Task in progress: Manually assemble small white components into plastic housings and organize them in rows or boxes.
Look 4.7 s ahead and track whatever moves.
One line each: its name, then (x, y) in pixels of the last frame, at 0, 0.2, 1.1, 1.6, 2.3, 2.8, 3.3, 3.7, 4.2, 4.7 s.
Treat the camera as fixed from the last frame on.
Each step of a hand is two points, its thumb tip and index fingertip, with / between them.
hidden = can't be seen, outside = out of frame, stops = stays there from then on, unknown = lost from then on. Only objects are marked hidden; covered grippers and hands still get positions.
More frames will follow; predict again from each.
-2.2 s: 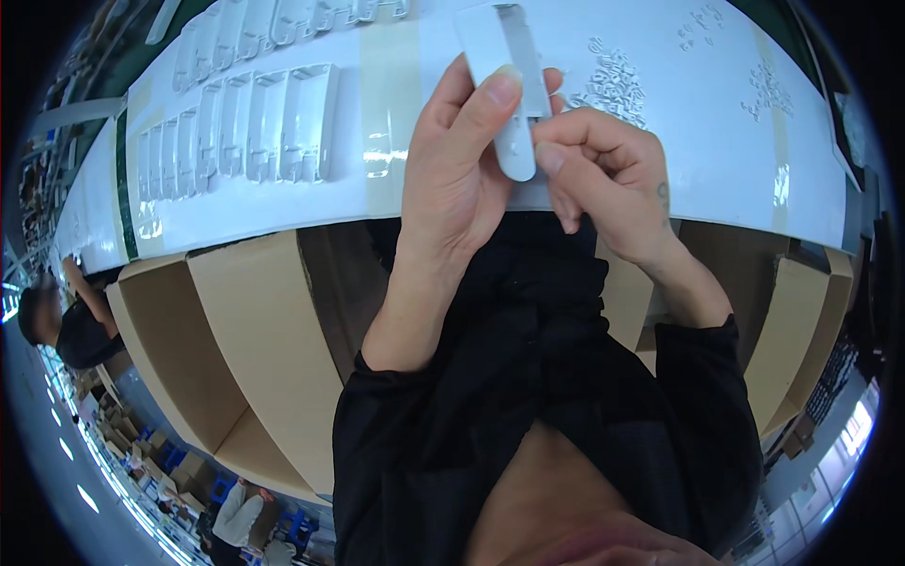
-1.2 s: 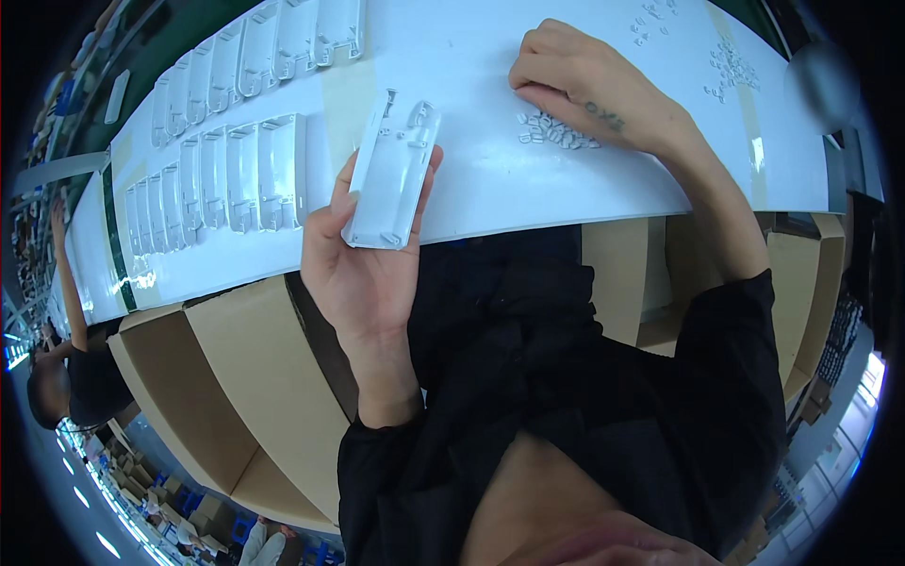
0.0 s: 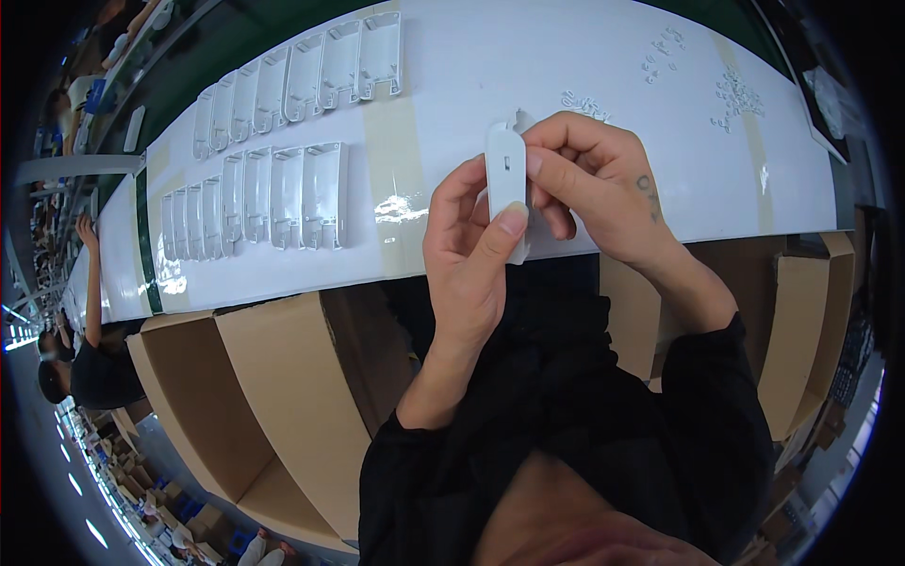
white plastic housing: (509, 184) (520, 184) (604, 1) stops
white plastic housing: (379, 54) (379, 54) (435, 71) (419, 145) (531, 189) (465, 160) (472, 169) (484, 166) (457, 161) (485, 209)
small white plastic clip: hidden hidden hidden hidden (558, 149) (490, 199) hidden hidden hidden hidden
left hand: (504, 220)/(479, 159) (523, 219)/(507, 159) (443, 99)/(427, 68) (411, 143)/(408, 118) (520, 196)/(522, 159) (427, 163)/(444, 129) (455, 162)/(451, 119) (473, 161)/(465, 120) (470, 172)/(447, 131) (477, 229)/(492, 224)
right hand: (535, 165)/(523, 170) (547, 169)/(534, 173) (662, 45)/(659, 42) (674, 72)/(667, 70) (566, 166)/(560, 158) (514, 216)/(509, 215) (503, 227)/(498, 227) (509, 229)/(506, 231) (504, 221)/(498, 214) (536, 234)/(529, 226)

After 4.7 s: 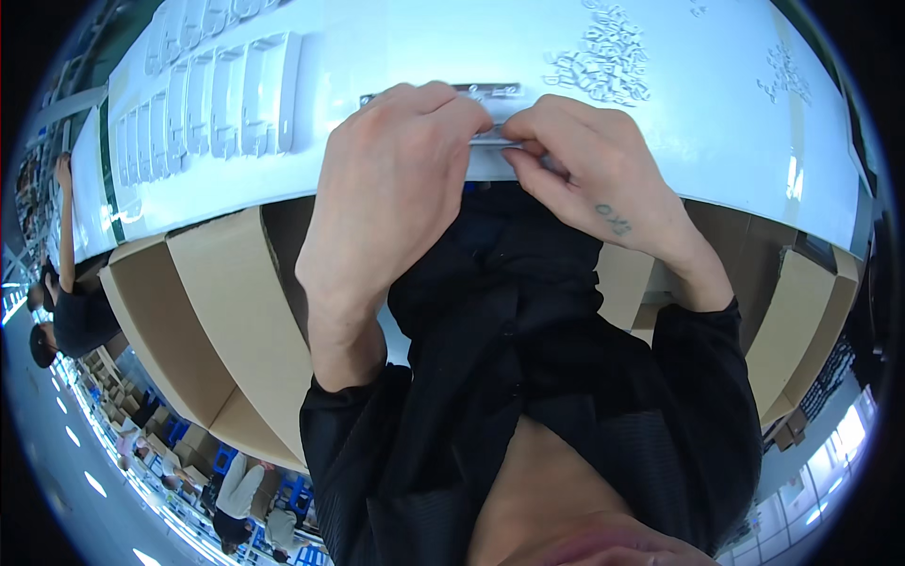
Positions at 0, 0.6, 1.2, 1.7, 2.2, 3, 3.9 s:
white plastic housing: (460, 110) (470, 111) (435, 102) (385, 92) (392, 78) (444, 76) hidden
left hand: (450, 136)/(471, 132) (429, 109)/(441, 89) (411, 93)/(405, 71) (359, 83)/(388, 58) (351, 73)/(381, 44) (485, 112)/(458, 45) (363, 123)/(344, 103)
right hand: (528, 151)/(520, 140) (557, 122)/(552, 114) (559, 35)/(566, 29) (553, 41)/(557, 41) (523, 49)/(521, 49) (498, 49)/(476, 52) outside

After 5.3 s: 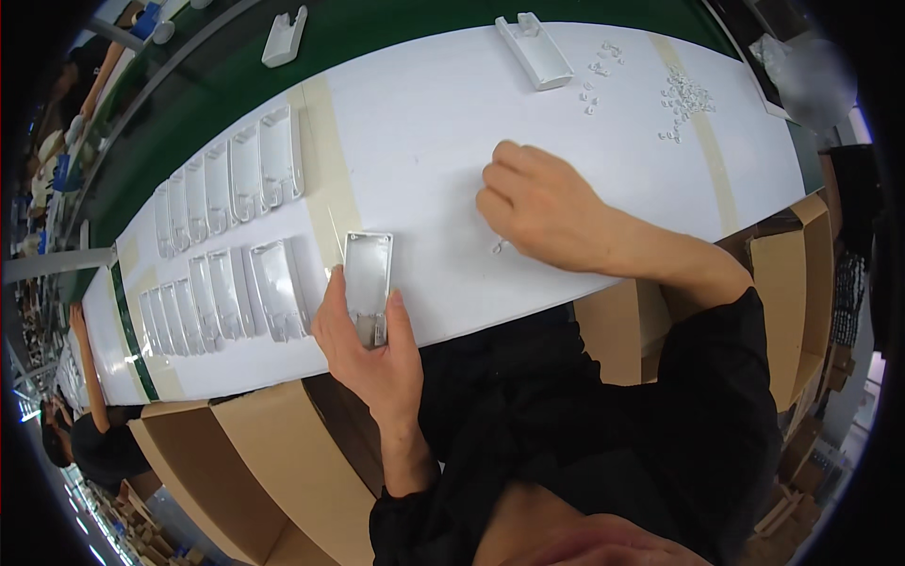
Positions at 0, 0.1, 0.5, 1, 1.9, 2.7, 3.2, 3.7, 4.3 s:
white plastic housing: (368, 286) (356, 288) (366, 292) (378, 283) (374, 254) (392, 244) (410, 287) (376, 271) (404, 255)
left hand: (393, 299)/(338, 272) (385, 300)/(325, 275) (386, 318)/(351, 274) (379, 309)/(366, 256) (388, 267)/(389, 215) (414, 276)/(396, 223) (358, 299)/(370, 252) (343, 299)/(359, 251) (398, 277)/(388, 236)
right hand: (497, 202)/(501, 202) (498, 211)/(500, 214) (499, 205)/(499, 202) (499, 209)/(507, 209) (435, 287)/(428, 291) (451, 306)/(448, 307) (522, 199)/(520, 192) (512, 193)/(513, 193) (464, 213)/(467, 216)

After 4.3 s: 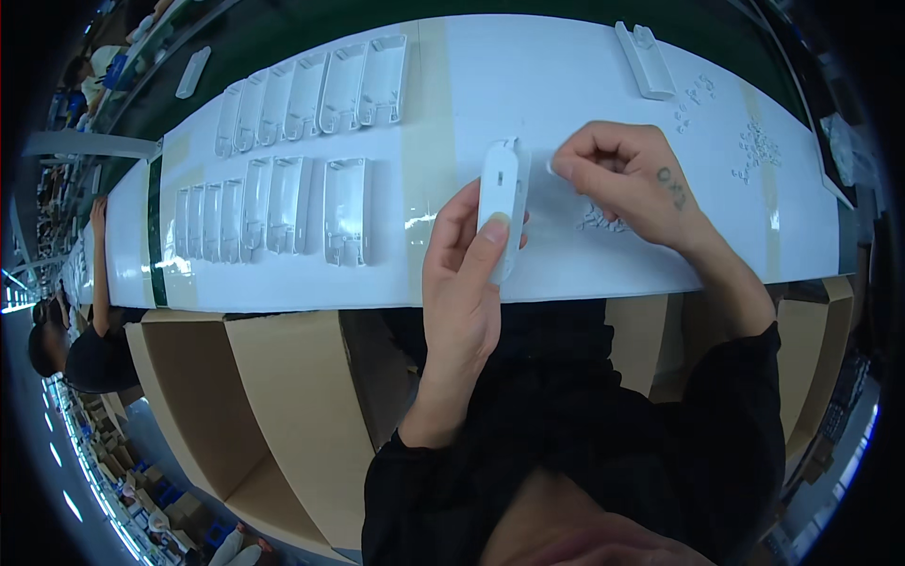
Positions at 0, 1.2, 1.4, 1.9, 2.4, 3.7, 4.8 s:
white plastic housing: (502, 205) outside stops
white plastic housing: (348, 211) (370, 216) (396, 210) (433, 203) (597, 195) (546, 183) (483, 233)
left hand: (492, 225)/(483, 185) (392, 251)/(376, 225) (410, 241)/(380, 201) (449, 234)/(405, 181) (619, 236)/(595, 173) (537, 186)/(521, 149) (435, 230)/(446, 200)
right hand: (566, 184)/(566, 188) outside (688, 33)/(689, 40) (692, 115)/(689, 111) (637, 197)/(642, 201) (556, 245)/(548, 241) (613, 180)/(610, 168)

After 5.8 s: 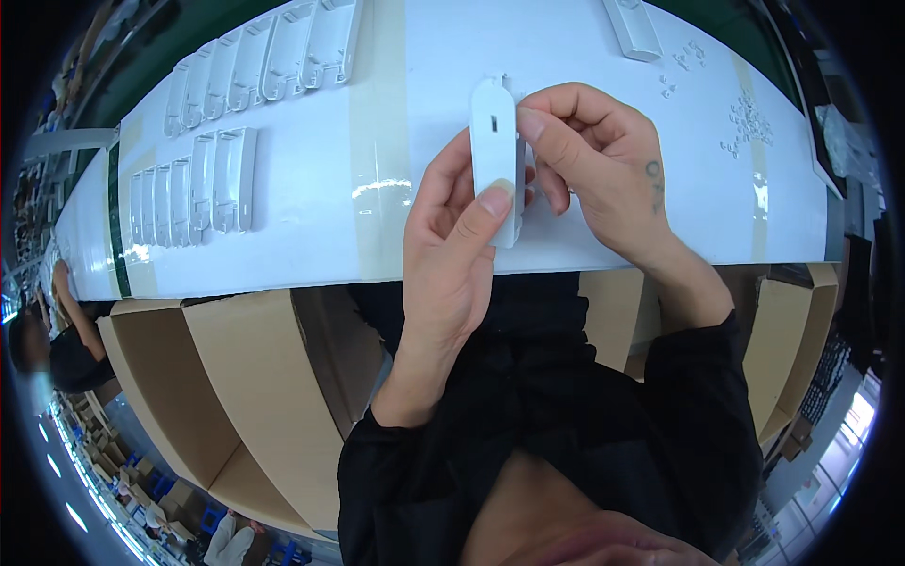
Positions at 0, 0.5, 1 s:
white plastic housing: (496, 158) (481, 152) (467, 161)
left hand: (496, 196)/(486, 135) (477, 192)/(434, 130) (497, 204)/(446, 145)
right hand: (523, 132)/(509, 126) (515, 156)/(507, 142) (517, 181)/(527, 177)

